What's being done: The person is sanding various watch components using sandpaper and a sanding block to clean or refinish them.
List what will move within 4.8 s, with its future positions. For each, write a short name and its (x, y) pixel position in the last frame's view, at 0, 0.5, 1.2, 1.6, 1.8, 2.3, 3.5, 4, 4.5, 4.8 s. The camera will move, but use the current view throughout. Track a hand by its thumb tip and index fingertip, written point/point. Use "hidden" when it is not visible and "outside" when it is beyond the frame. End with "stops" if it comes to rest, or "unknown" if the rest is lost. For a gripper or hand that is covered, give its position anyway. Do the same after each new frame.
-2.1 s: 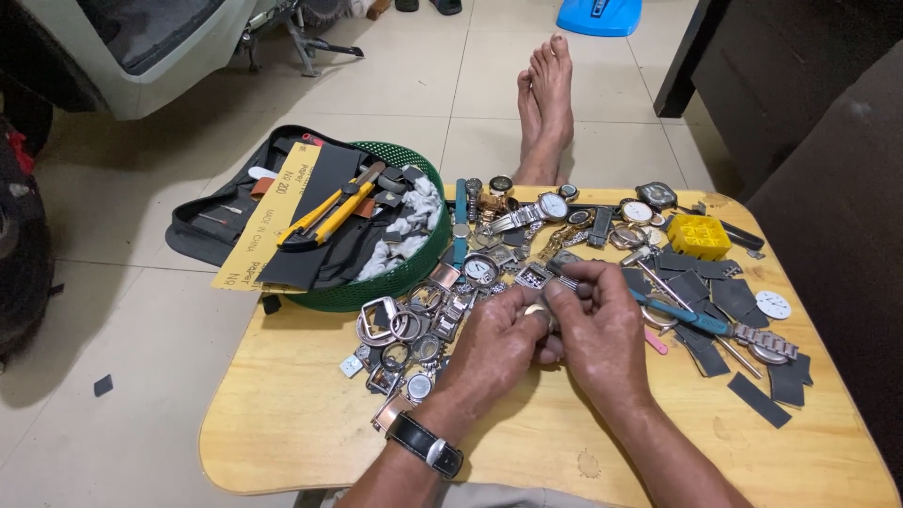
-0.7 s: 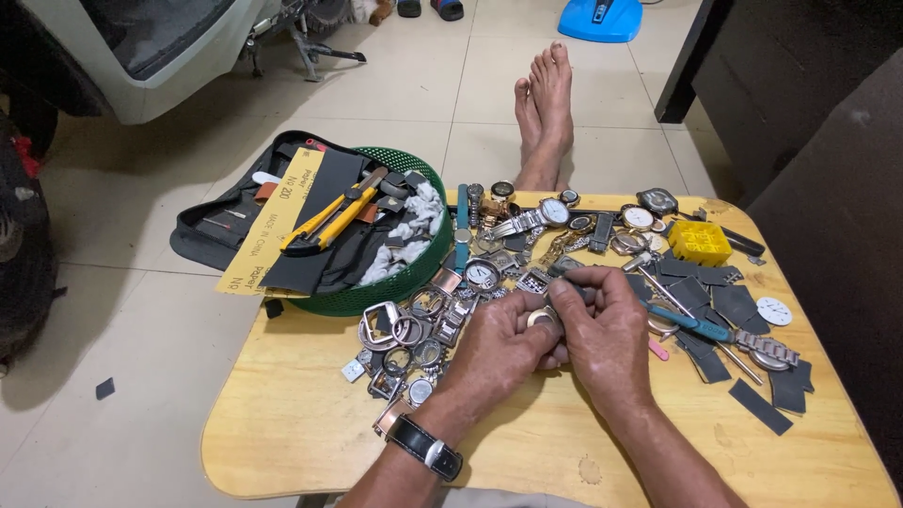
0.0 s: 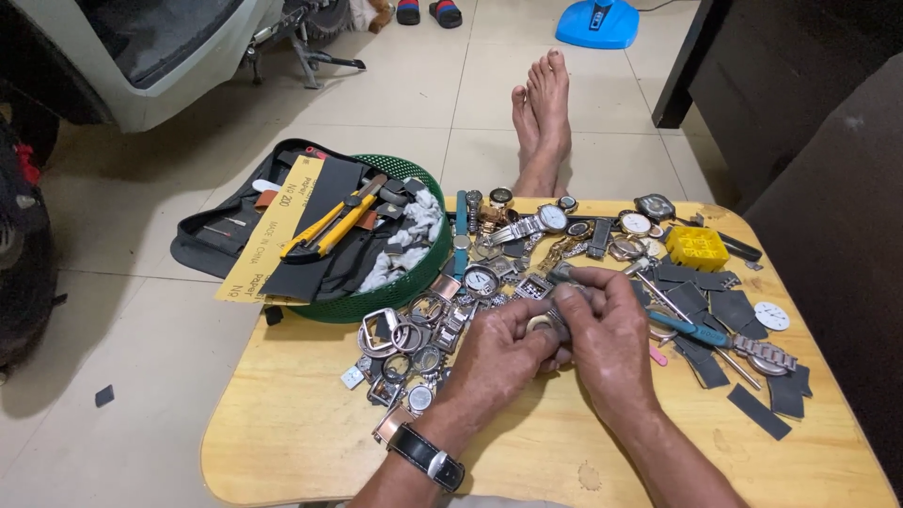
silver metal-band watch: (542, 326) (546, 330) (527, 302) (529, 305) (521, 307) (520, 310) (530, 300) (528, 286) hidden hidden
small sandpaper square: (560, 322) (564, 317) (589, 361) stops
teal-handled brush: (689, 329) (689, 329) (656, 317) (629, 288) (605, 315) (581, 315) (598, 318) (625, 295) (619, 328) (610, 308)
left hand: (552, 341)/(563, 314) (557, 345)/(570, 323) (534, 310)/(531, 285) (533, 321)/(540, 283) (525, 321)/(525, 273) (525, 325)/(532, 269) (525, 297)/(529, 276) (526, 293)/(515, 259) (530, 300)/(516, 253) (534, 305)/(535, 275)
right hand: (561, 296)/(568, 274) (567, 292)/(577, 279) (638, 298)/(647, 292) (643, 297)/(651, 299) (624, 310)/(622, 326) (599, 315)/(604, 326) (616, 315)/(621, 320) (644, 296)/(655, 298) (639, 303)/(654, 303) (617, 323)/(626, 323)

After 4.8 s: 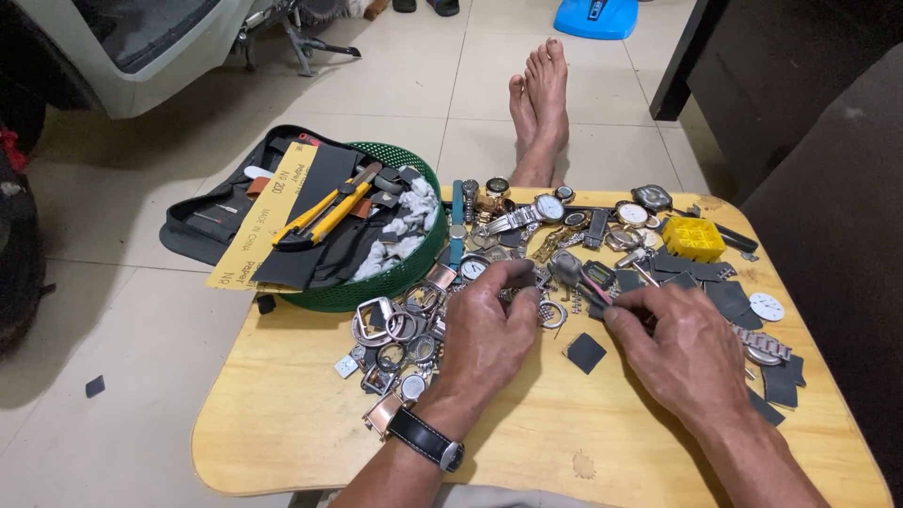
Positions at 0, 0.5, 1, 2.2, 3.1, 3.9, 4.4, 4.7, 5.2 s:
teal-handled brush: (607, 301) (653, 356) stops
black thread snips: (736, 237) (730, 235) (720, 245) (632, 269) (541, 290) (536, 302) (539, 303) (558, 285) (581, 281)
large yellow-backed sandpaper sheet: (285, 217) (285, 217) (285, 217) (285, 217) (285, 217) (285, 217) (307, 201) (310, 194) (452, 198)
yellow utility knife: (333, 209) (333, 209) (333, 209) (333, 209) (354, 194) (364, 198) (349, 218) stops
left hand: (531, 298)/(531, 268) (534, 303)/(541, 282) (540, 309)/(550, 293) (540, 275)/(531, 259) (360, 225)/(339, 194) (354, 171)/(339, 156) (306, 224)/(263, 189) (264, 170)/(264, 160) (415, 170)/(417, 170)
right hand: (613, 316)/(621, 316) (733, 256)/(737, 222) (719, 258)/(721, 240) (623, 289)/(627, 245) (544, 329)/(559, 277) (542, 322)/(535, 294) (544, 324)/(538, 298) (564, 304)/(566, 266) (563, 307)/(580, 278)

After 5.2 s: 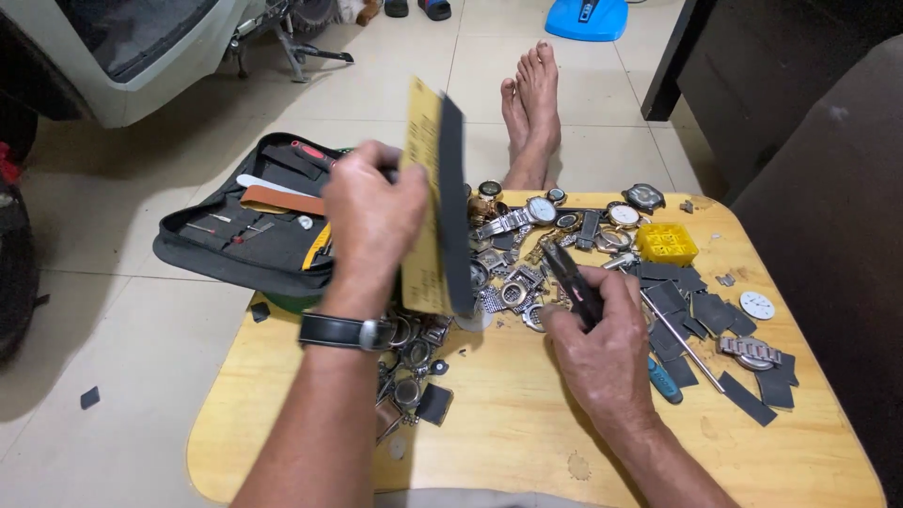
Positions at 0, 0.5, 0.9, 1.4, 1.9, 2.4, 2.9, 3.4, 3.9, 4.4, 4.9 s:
black thread snips: (571, 282) (524, 302) (596, 292) (597, 280) (566, 276) (577, 277) (595, 302) (611, 307) (648, 285) (585, 315) (605, 267)
large yellow-backed sandpaper sheet: (437, 202) (537, 209) (532, 230) (469, 238) (461, 237) (488, 260) (488, 238) (488, 244) (450, 233) (465, 237) (551, 209)
pink tweezers: (584, 303) (584, 303) (584, 303) (584, 303) (584, 303) (584, 303) (584, 303) (591, 302) (626, 267) (618, 282) (618, 282)
left hand: (406, 174)/(407, 174) (506, 208)/(499, 224) (506, 233)/(508, 243) (481, 252)/(468, 240) (473, 245)/(454, 242) (493, 273)/(474, 245) (495, 249)/(465, 230) (500, 263)/(469, 234) (471, 243)/(435, 231) (481, 243)/(443, 227) (559, 253)/(547, 235)
right hand: (556, 308)/(572, 279) (499, 329)/(520, 298) (566, 309)/(567, 301) (590, 296)/(576, 296) (551, 290)/(553, 287) (557, 285)/(551, 284) (606, 322)/(572, 322) (595, 326)/(628, 315) (621, 290)/(639, 277) (557, 317)/(557, 296) (574, 274)/(576, 293)

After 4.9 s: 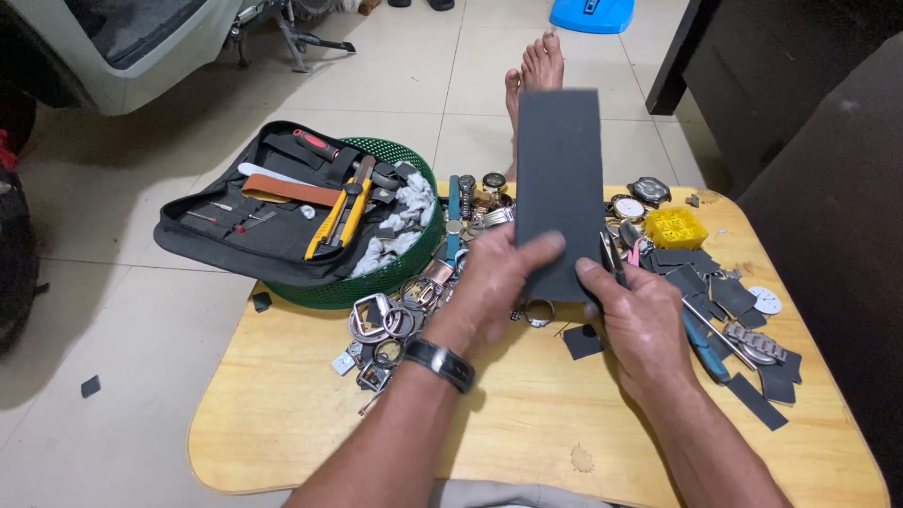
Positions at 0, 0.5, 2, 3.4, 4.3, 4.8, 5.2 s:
black thread snips: (611, 258) (615, 323) (592, 300) (573, 297) (580, 341) stops
large yellow-backed sandpaper sheet: (559, 196) (473, 187) (483, 193) (538, 212) (548, 209) stops
left hand: (565, 243)/(553, 225) (487, 228)/(472, 213) (495, 233)/(481, 214) (541, 255)/(528, 235) (550, 256)/(541, 241) stops
right hand: (580, 265)/(581, 284) (570, 329)/(586, 327) (555, 291)/(581, 274) (579, 301)/(556, 328) (581, 314)/(557, 325) stops

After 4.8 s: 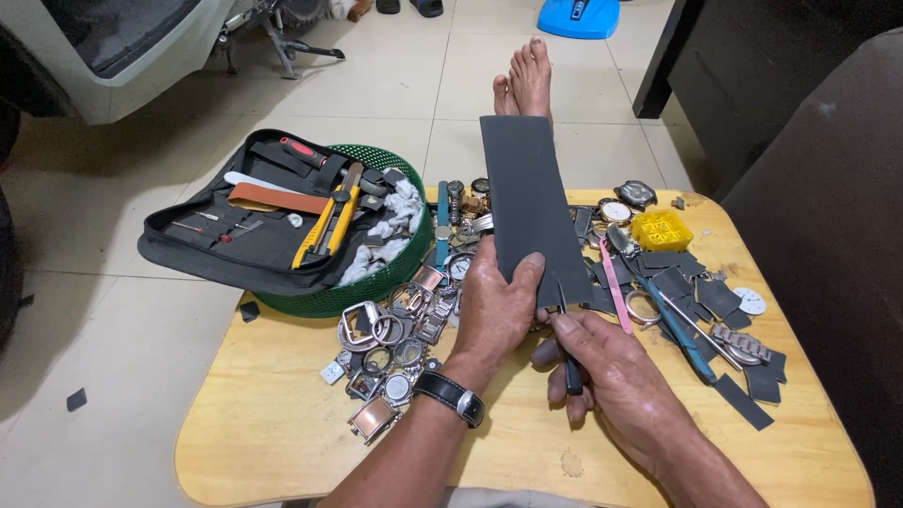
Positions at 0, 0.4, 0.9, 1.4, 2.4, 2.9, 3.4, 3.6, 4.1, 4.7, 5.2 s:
black thread snips: (569, 346) (568, 345) (566, 345) (569, 348) (563, 319) (558, 318) (558, 312) (557, 308) (557, 303) (561, 301) (564, 297)
right hand: (564, 319)/(541, 329) (563, 319)/(542, 330) (562, 319)/(541, 328) (562, 322)/(545, 339) (557, 336)/(555, 326) (554, 333)/(543, 330) (558, 331)/(547, 328) (558, 333)/(550, 324) (553, 333)/(549, 330) (557, 329)/(552, 336) (562, 322)/(558, 330)

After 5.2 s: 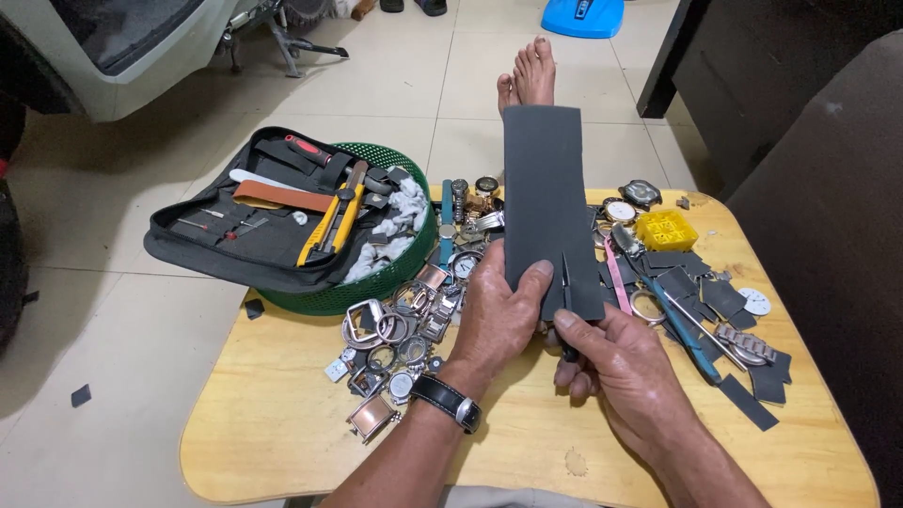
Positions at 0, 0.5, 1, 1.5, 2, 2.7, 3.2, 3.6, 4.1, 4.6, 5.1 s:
black thread snips: (567, 296) (567, 293) (569, 281) (568, 281) (574, 276) (577, 270) (571, 271) (567, 272) (559, 275) stops
large yellow-backed sandpaper sheet: (549, 214) (549, 218) (557, 213) (556, 223) (563, 226) (568, 230) (557, 238) (552, 243) (542, 243) stops
left hand: (540, 271)/(536, 247) (538, 273)/(537, 251) (534, 257)/(546, 263) (544, 268)/(545, 277) (551, 275)/(552, 276) (553, 279)/(556, 283) (545, 260)/(545, 249) (540, 260)/(534, 245) (532, 261)/(530, 234) (535, 259)/(537, 246) (539, 261)/(539, 240)
right hand: (565, 322)/(561, 329) (564, 320)/(561, 322) (570, 318)/(563, 313) (562, 319)/(561, 319) (570, 315)/(566, 312) (573, 308)/(570, 297) (575, 312)/(567, 300) (567, 316)/(564, 304) stops

